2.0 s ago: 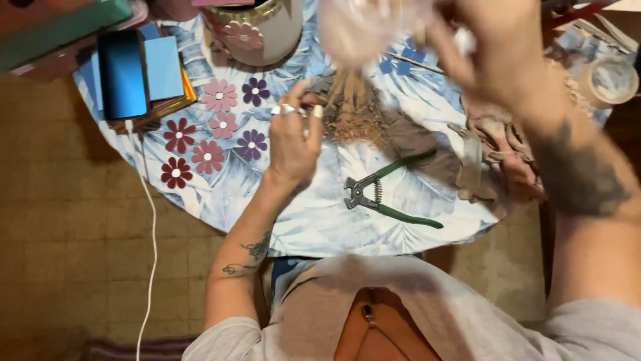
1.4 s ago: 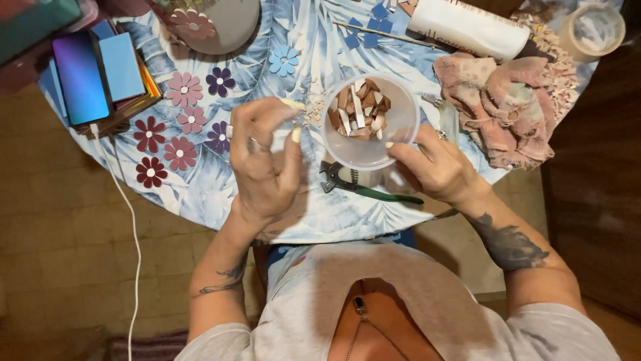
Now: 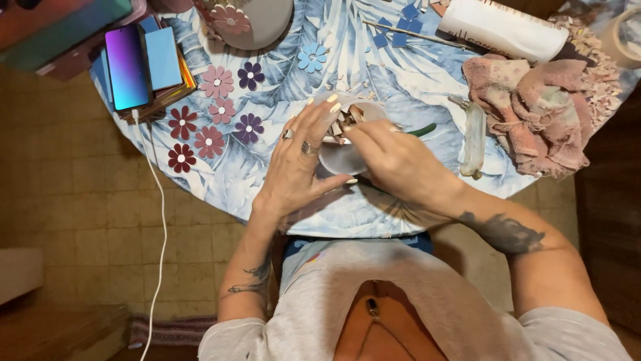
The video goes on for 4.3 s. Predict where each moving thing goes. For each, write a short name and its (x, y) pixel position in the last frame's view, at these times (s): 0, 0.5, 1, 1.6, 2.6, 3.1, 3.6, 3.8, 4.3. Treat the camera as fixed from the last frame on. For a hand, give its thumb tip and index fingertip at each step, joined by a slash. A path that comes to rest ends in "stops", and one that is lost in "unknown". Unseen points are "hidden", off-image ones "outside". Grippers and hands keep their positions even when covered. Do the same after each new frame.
clear plastic tub of tile pieces: (348, 137) (356, 130) (351, 131) (343, 127) (299, 73) hidden hidden hidden hidden
small white tile piece: hidden hidden hidden (362, 123) (420, 115) (421, 143) (418, 140) (398, 131) (371, 126)
left hand: (355, 178)/(340, 109) (353, 178)/(342, 118) (354, 176)/(339, 112) (351, 169)/(328, 101) (321, 111)/(262, 66) unknown
right hand: (365, 143)/(347, 132) (340, 174)/(330, 154) (350, 149)/(342, 134) (368, 122)/(357, 117) (440, 110)/(423, 105) (439, 137)/(425, 135) (434, 135)/(419, 134) (413, 127)/(401, 123) (390, 172)/(401, 163)

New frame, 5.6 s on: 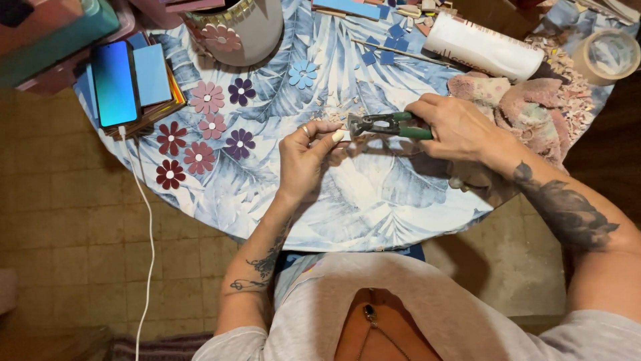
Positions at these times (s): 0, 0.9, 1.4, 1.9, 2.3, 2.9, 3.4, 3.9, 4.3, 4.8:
green-handled tile nippers: (384, 124) (380, 127) (380, 127) (382, 131) (391, 114) (361, 128) (386, 66) (374, 52) (398, 48) (396, 61)
small white tile piece: (345, 134) (345, 136) (344, 136) (347, 137) (346, 136) (335, 127) (326, 120) (331, 95) (367, 79) hidden
left hand: (338, 134)/(338, 125) (340, 137)/(341, 127) (335, 124)/(361, 121) (347, 128)/(365, 123) (340, 122)/(367, 120) (347, 126)/(374, 131) (321, 123)/(332, 109) (325, 100)/(329, 90) (360, 79)/(368, 71) (377, 89)/(375, 84)
right hand: (424, 140)/(414, 119) (419, 139)/(418, 131) (423, 140)/(423, 133) (427, 143)/(426, 134) (420, 140)/(415, 121) (372, 149)/(375, 122) (397, 105)/(399, 81) (381, 89)/(381, 64) (401, 85)/(403, 59) (400, 96)/(406, 65)

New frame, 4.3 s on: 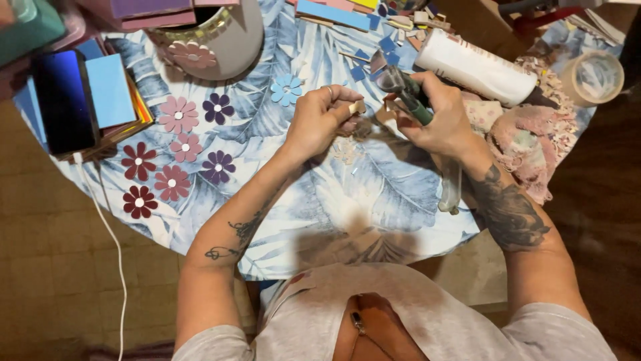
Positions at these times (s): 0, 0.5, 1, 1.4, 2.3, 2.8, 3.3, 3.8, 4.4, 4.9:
green-handled tile nippers: (399, 86) (394, 97) (362, 119) (359, 135) (364, 134) (363, 134) (364, 135) (364, 136) (365, 140) (364, 143)
small white tile piece: (360, 105) hidden hidden hidden (325, 129) (326, 134) (329, 141) (329, 144) (329, 153) (326, 156)
left hand: (352, 106)/(360, 97) (370, 115)/(368, 109) (353, 135)/(357, 125) (350, 146)/(351, 135) (315, 128)/(321, 145) (320, 132)/(324, 146) (322, 137)/(326, 151) (323, 139)/(323, 157) (324, 145)/(321, 158) (322, 147)/(320, 161)
right hand: (397, 114)/(401, 89) (395, 125)/(403, 94) (360, 148)/(373, 115) (356, 150)/(364, 129) (393, 155)/(381, 128) (391, 151)/(379, 128) (384, 147)/(379, 130) (384, 148)/(384, 140) (386, 156)/(375, 134) (384, 157)/(374, 142)

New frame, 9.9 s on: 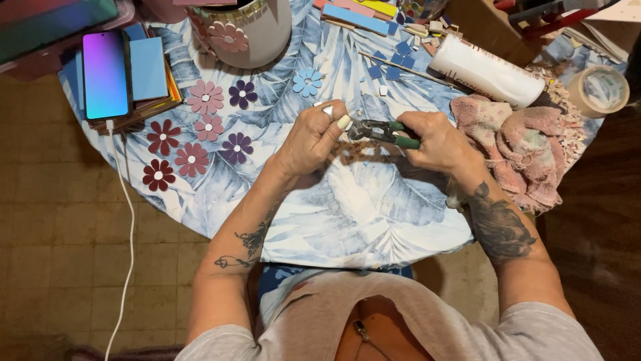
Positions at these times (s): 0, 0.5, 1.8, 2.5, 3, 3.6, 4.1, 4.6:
right hand: (398, 138)/(397, 135) (394, 140)/(389, 123) (399, 137)/(405, 133) (395, 136)/(391, 120) stops

